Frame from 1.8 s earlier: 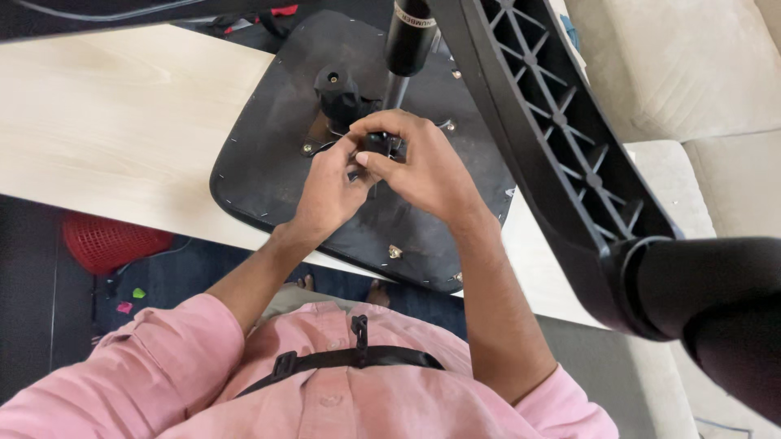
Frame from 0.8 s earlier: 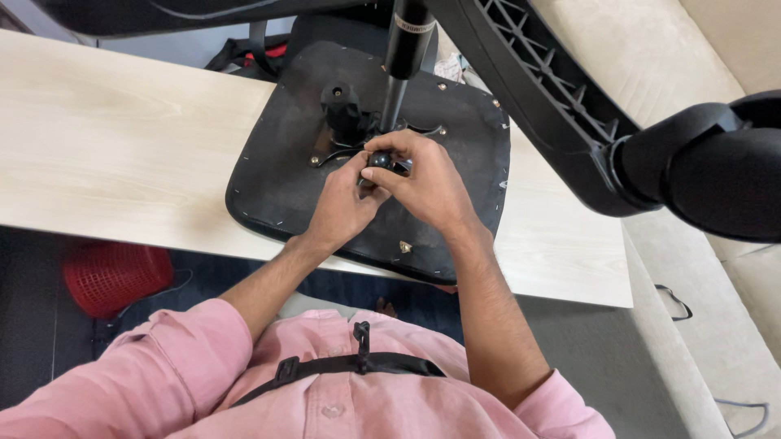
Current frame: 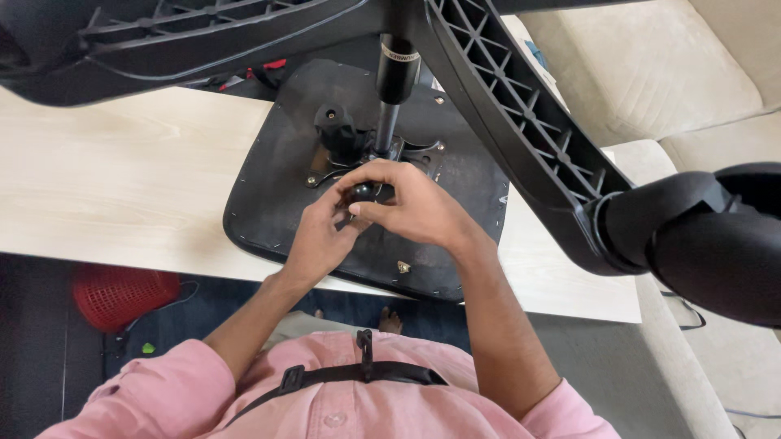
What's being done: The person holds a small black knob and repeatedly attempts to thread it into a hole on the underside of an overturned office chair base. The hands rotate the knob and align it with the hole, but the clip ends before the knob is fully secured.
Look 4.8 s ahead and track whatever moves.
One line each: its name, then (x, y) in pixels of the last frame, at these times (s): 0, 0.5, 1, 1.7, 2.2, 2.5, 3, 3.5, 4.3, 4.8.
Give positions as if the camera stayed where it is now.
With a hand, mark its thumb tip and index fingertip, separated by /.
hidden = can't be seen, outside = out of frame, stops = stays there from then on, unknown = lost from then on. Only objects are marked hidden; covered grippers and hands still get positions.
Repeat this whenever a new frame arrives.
black round-ended screwdriver: (360, 196) (357, 202) (361, 198) (364, 197) (360, 205) (369, 197) (409, 170) (410, 169) (418, 166) (421, 166)
left hand: (372, 213)/(366, 185) (371, 229)/(368, 193) (374, 226)/(367, 197) (371, 222)/(362, 195) (375, 230)/(363, 200) (377, 220)/(368, 193) (414, 194)/(408, 166) (411, 222)/(401, 193) (421, 224)/(399, 179) (421, 228)/(404, 185)
right hand: (350, 212)/(341, 188) (355, 216)/(343, 189) (356, 213)/(351, 193) (364, 214)/(350, 183) (358, 224)/(363, 193) (368, 213)/(361, 180) (399, 182)/(405, 149) (396, 178)/(406, 161) (403, 171)/(417, 155) (405, 171)/(418, 153)

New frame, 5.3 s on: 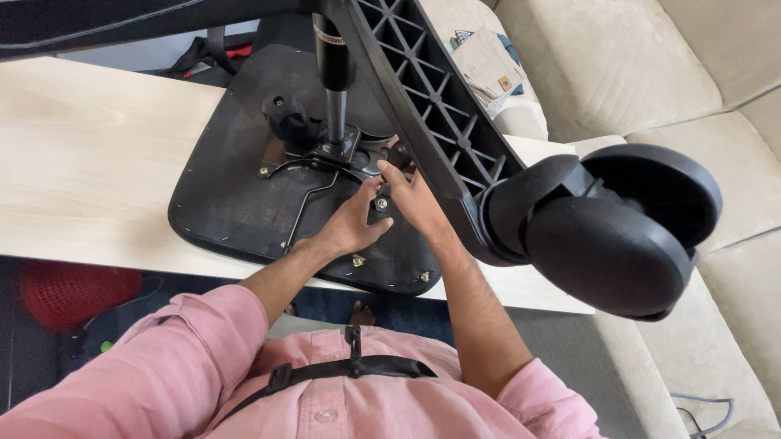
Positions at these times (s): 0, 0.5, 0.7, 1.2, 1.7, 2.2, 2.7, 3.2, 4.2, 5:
left hand: (391, 222)/(380, 176) (394, 226)/(383, 177) (395, 225)/(385, 171) (386, 216)/(381, 181) (388, 213)/(384, 179) (392, 221)/(389, 186) (399, 203)/(387, 170) (396, 184)/(395, 180) (413, 175)/(407, 165) (415, 187)/(412, 168)
right hand: (380, 164)/(392, 146) (385, 161)/(397, 141) (387, 159)/(397, 143) (385, 163)/(397, 147) (384, 164)/(395, 148) (385, 163)/(397, 143) (384, 151)/(384, 154) (387, 140)/(395, 145) (420, 147)/(425, 141) (389, 163)/(405, 149)

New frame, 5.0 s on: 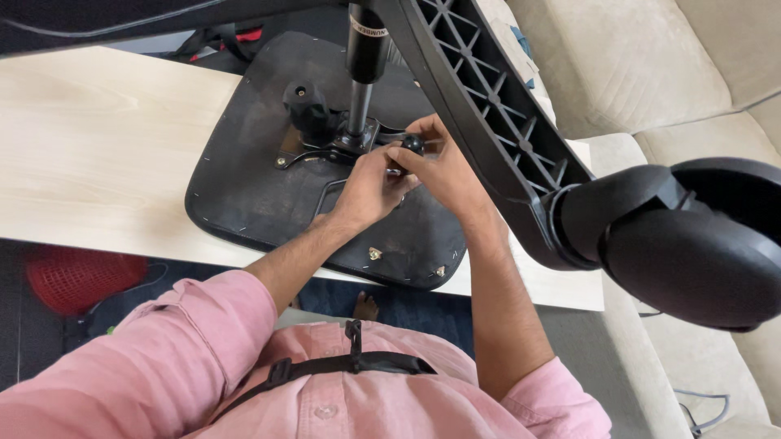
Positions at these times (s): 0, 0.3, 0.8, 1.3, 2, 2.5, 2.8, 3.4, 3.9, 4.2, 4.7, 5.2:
left hand: (420, 176)/(418, 157) (414, 172)/(409, 156) (416, 175)/(413, 154) (415, 173)/(412, 153) (420, 171)/(414, 137) (419, 180)/(424, 152) (421, 182)/(417, 158) (424, 173)/(422, 155) (415, 187)/(410, 167) (399, 200)/(396, 181) (387, 192)/(383, 194) (384, 193)/(378, 181)
right hand: (394, 151)/(411, 137) (401, 145)/(414, 127) (404, 143)/(419, 124) (399, 150)/(419, 130) (396, 147)/(405, 128) (401, 160)/(395, 137) (400, 170)/(398, 134) (410, 154)/(425, 131) (413, 153)/(427, 133) (411, 148)/(422, 126) (399, 142)/(411, 124) (405, 142)/(411, 158)

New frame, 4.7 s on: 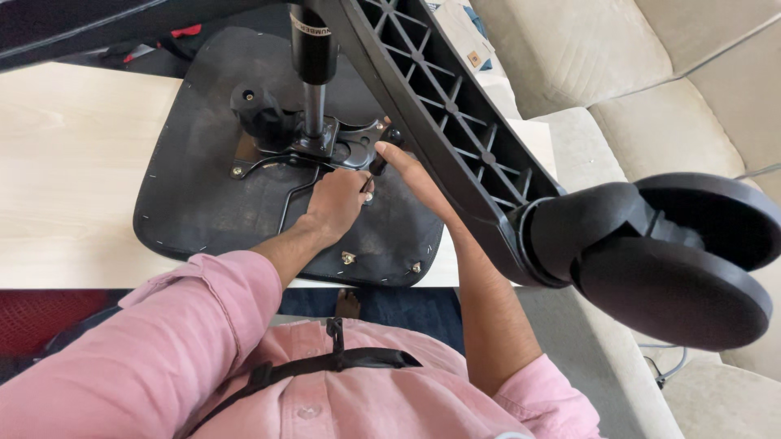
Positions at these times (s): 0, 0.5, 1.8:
right hand: (377, 145)/(388, 126) (384, 144)/(391, 159) (380, 141)/(390, 145)

